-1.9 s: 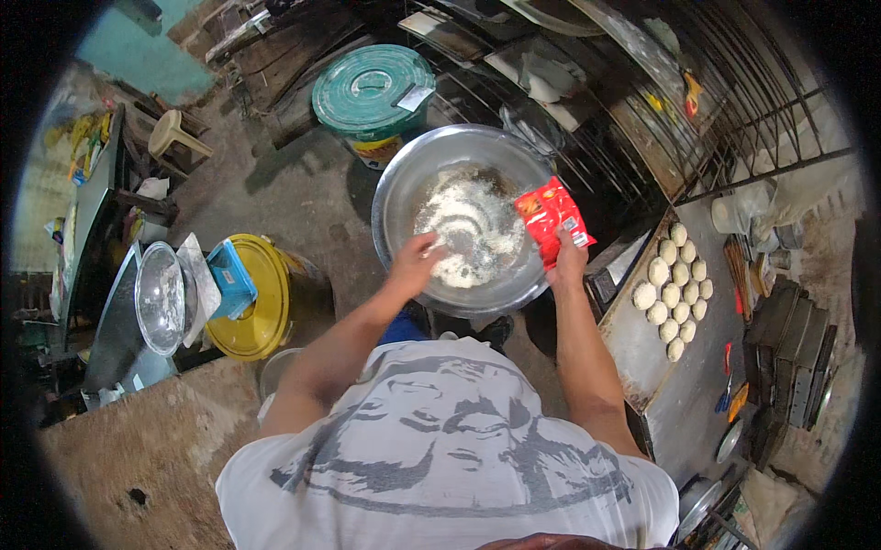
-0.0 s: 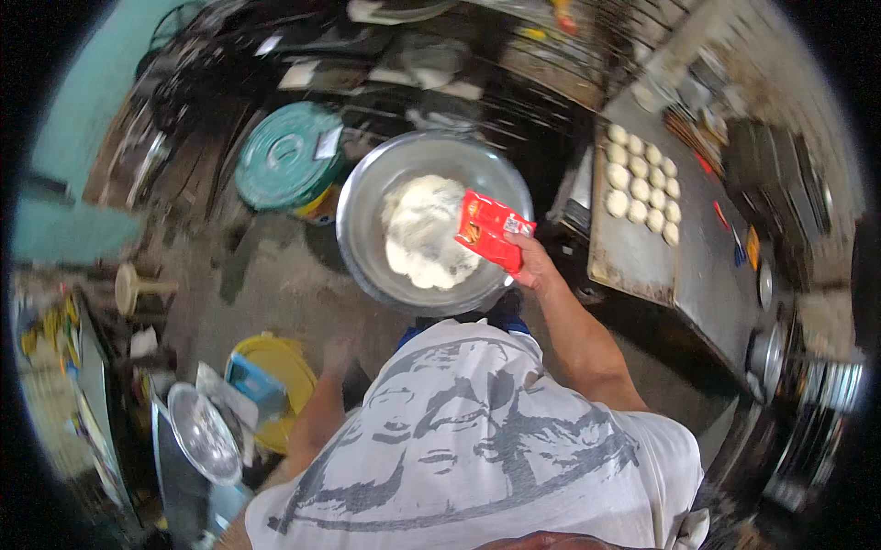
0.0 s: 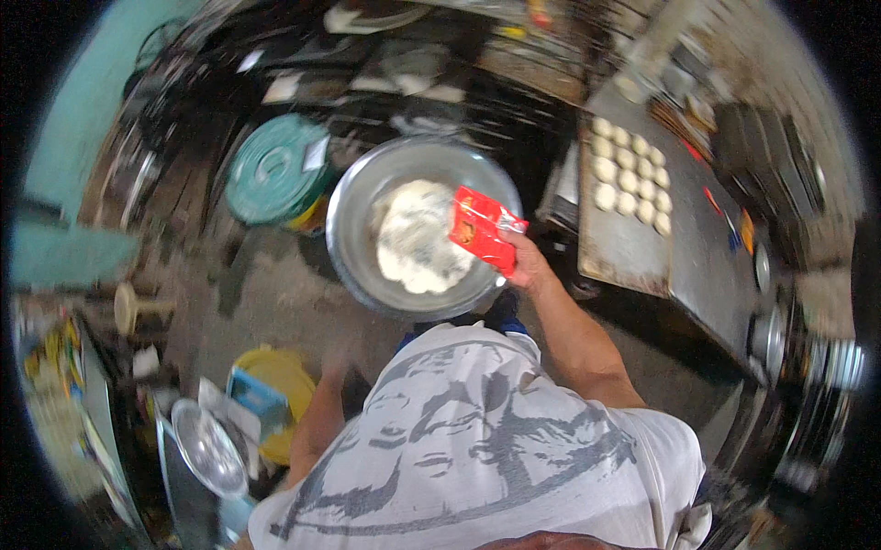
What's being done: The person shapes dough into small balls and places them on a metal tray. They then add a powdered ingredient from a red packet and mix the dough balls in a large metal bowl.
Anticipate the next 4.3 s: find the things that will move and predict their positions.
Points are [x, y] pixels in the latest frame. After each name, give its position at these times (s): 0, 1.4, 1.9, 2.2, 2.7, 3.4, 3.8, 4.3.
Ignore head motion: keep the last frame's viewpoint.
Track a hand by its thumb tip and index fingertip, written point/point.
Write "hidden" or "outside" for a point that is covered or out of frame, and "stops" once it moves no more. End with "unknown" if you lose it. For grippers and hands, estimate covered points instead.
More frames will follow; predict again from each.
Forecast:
red ingredient packet: [486, 230] [689, 299] hidden hidden hidden hidden hidden hidden
left hand: [344, 348]/[345, 346] [357, 338]/[349, 337] [238, 310]/[239, 308] [215, 275]/[218, 276] [176, 246]/[179, 250] [115, 291]/[119, 293] [115, 325]/[119, 326] [124, 359]/[128, 359]
right hand: [500, 233]/[487, 227] [640, 196]/[651, 185] [264, 256]/[256, 233] [237, 245]/[237, 229] [171, 173]/[169, 166] [104, 228]/[105, 225] [89, 262]/[90, 261] [73, 336]/[74, 337]

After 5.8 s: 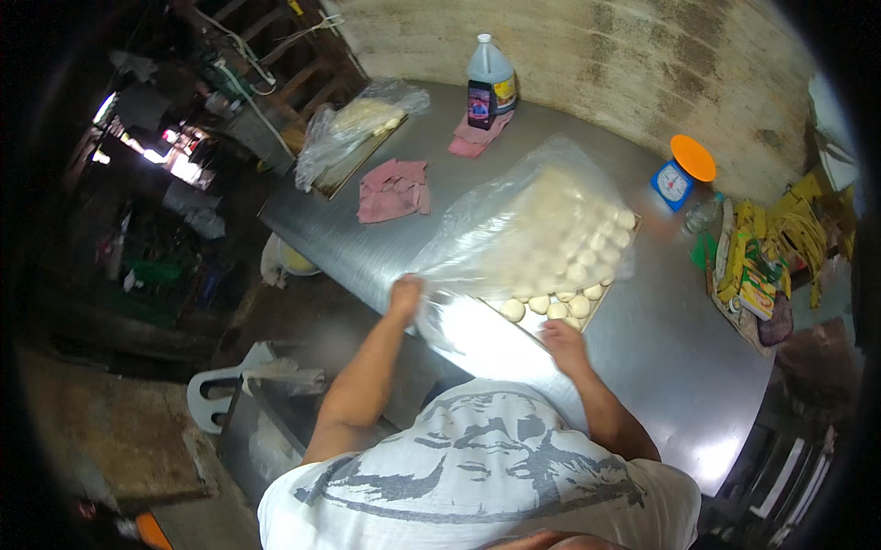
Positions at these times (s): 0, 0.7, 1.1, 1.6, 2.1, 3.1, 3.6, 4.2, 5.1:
large metal tray full of dough balls: [557, 254] [554, 252] [556, 256] [554, 260] [561, 319] [533, 354] [539, 364] [544, 357] [542, 373]
clear plastic cover sheet: [516, 236] [397, 214] [393, 233] stops
left hand: [413, 281]/[415, 280] [320, 138]/[303, 134] [432, 215]/[437, 212] [450, 280]/[452, 278] [462, 378]/[462, 370] [421, 359]/[421, 346] [434, 373]/[435, 352] [449, 366]/[447, 346] [454, 356]/[460, 364]
right hand: [542, 339]/[541, 331] [556, 323]/[558, 320] [551, 332]/[555, 334] [568, 349]/[571, 356] [586, 430]/[590, 434] [498, 455]/[503, 455] [499, 452]/[506, 453] [536, 455]/[525, 448] [544, 467]/[538, 456]

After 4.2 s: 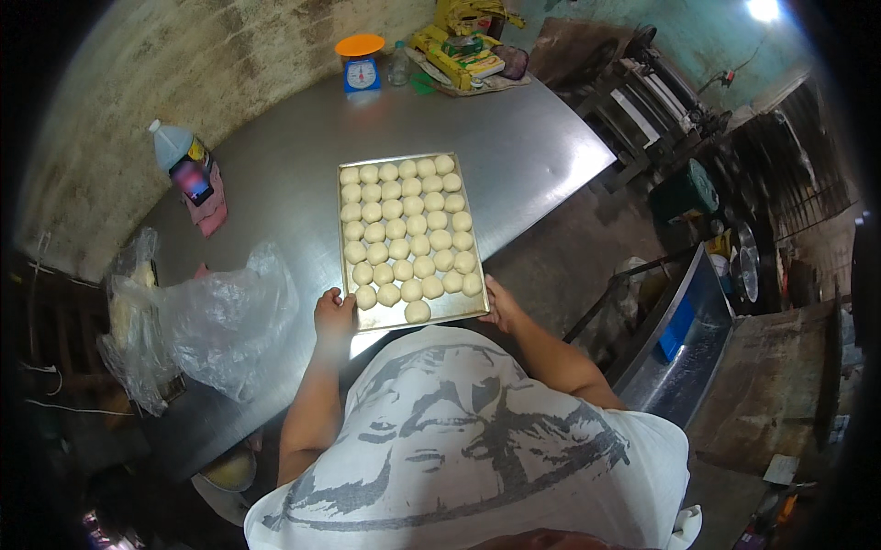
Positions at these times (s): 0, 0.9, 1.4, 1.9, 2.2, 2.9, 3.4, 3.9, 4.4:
large metal tray full of dough balls: [409, 238] [411, 250] [511, 269] [681, 244] [693, 230] [699, 177] [705, 170] [707, 177] [789, 290]
left hand: [353, 296]/[336, 291] [342, 272]/[357, 287] [468, 279]/[472, 278] [683, 225]/[675, 230] [694, 206]/[684, 211] [695, 146]/[690, 151] [703, 142]/[697, 146] [709, 153]/[704, 157] [792, 269]/[789, 270]
right hand: [486, 277]/[475, 290] [495, 260]/[486, 272] [590, 284]/[567, 292] [711, 277]/[695, 276] [721, 265]/[708, 260] [722, 207]/[713, 203] [727, 198]/[718, 192] [728, 209]/[718, 203] [793, 310]/[787, 307]

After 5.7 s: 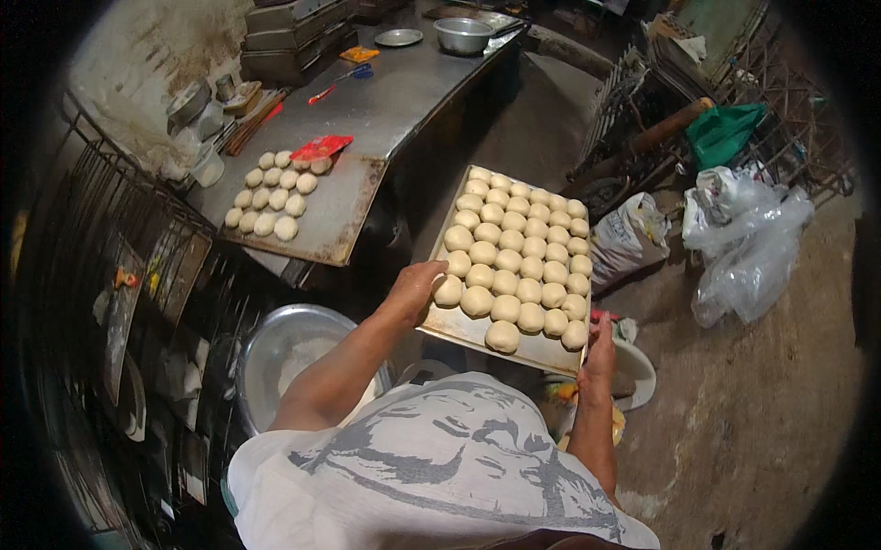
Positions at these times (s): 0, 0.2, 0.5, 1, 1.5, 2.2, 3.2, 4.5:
large metal tray full of dough balls: [513, 265] [491, 169] [449, 124] [412, 88] [415, 86] [423, 85] stops
left hand: [442, 263]/[448, 268] [428, 170]/[434, 180] [396, 129]/[402, 138] [388, 94]/[389, 106] [414, 91]/[410, 105] [414, 82]/[409, 91] [404, 93]/[404, 96] [401, 90]/[401, 95]
right hand: [607, 316]/[581, 319] [582, 203]/[557, 211] [526, 125]/[512, 136] [464, 60]/[458, 72] [461, 58]/[466, 69] [457, 39]/[462, 39] [449, 74]/[435, 65] [406, 88]/[388, 79]

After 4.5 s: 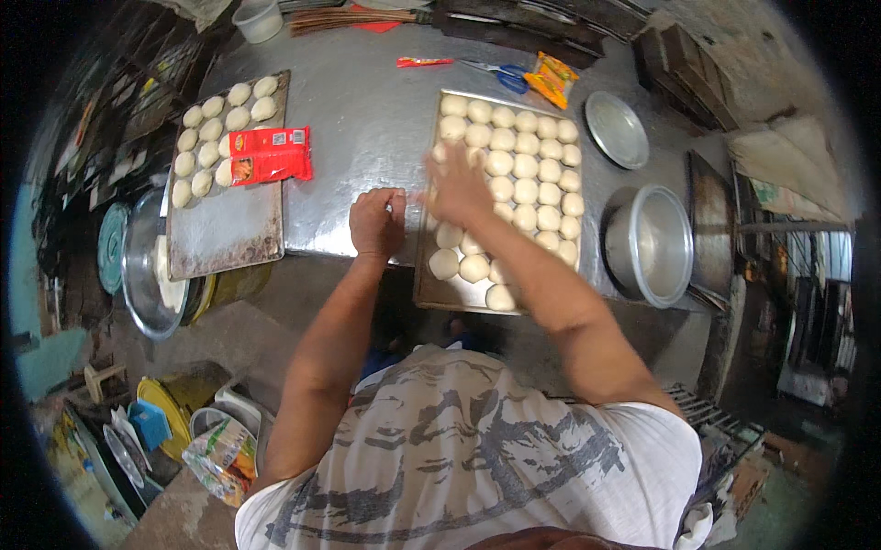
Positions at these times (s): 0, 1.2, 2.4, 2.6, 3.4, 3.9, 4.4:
right hand: [423, 193]/[439, 150] [630, 234]/[635, 228] [510, 226]/[539, 191] [454, 181]/[481, 143] [591, 205]/[589, 205] [639, 233]/[646, 222] [518, 155]/[540, 131]

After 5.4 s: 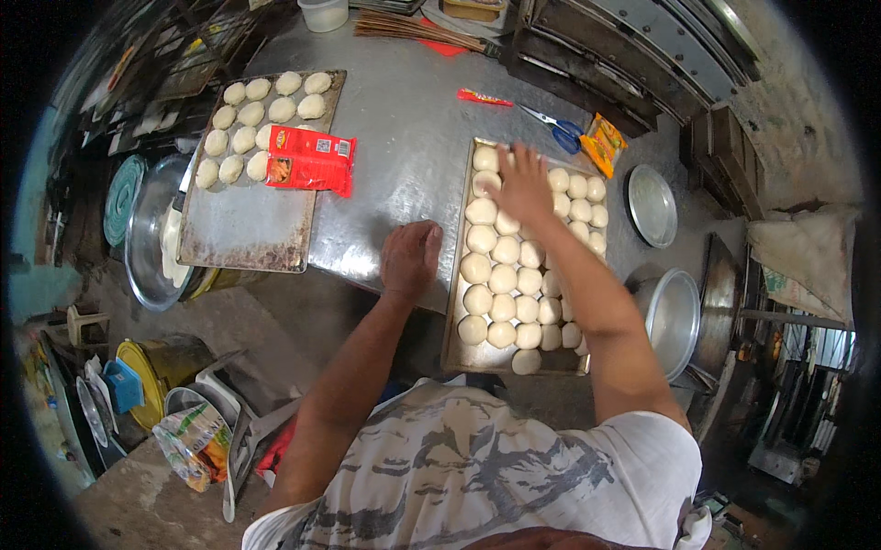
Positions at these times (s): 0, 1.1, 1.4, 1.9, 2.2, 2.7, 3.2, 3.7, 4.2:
right hand: [479, 187]/[497, 151] [535, 290]/[565, 259] [482, 222]/[492, 184] [493, 328]/[515, 285] [543, 225]/[576, 205] [548, 264]/[572, 232] [472, 325]/[479, 280] [493, 237]/[513, 200] [537, 180]/[566, 161]

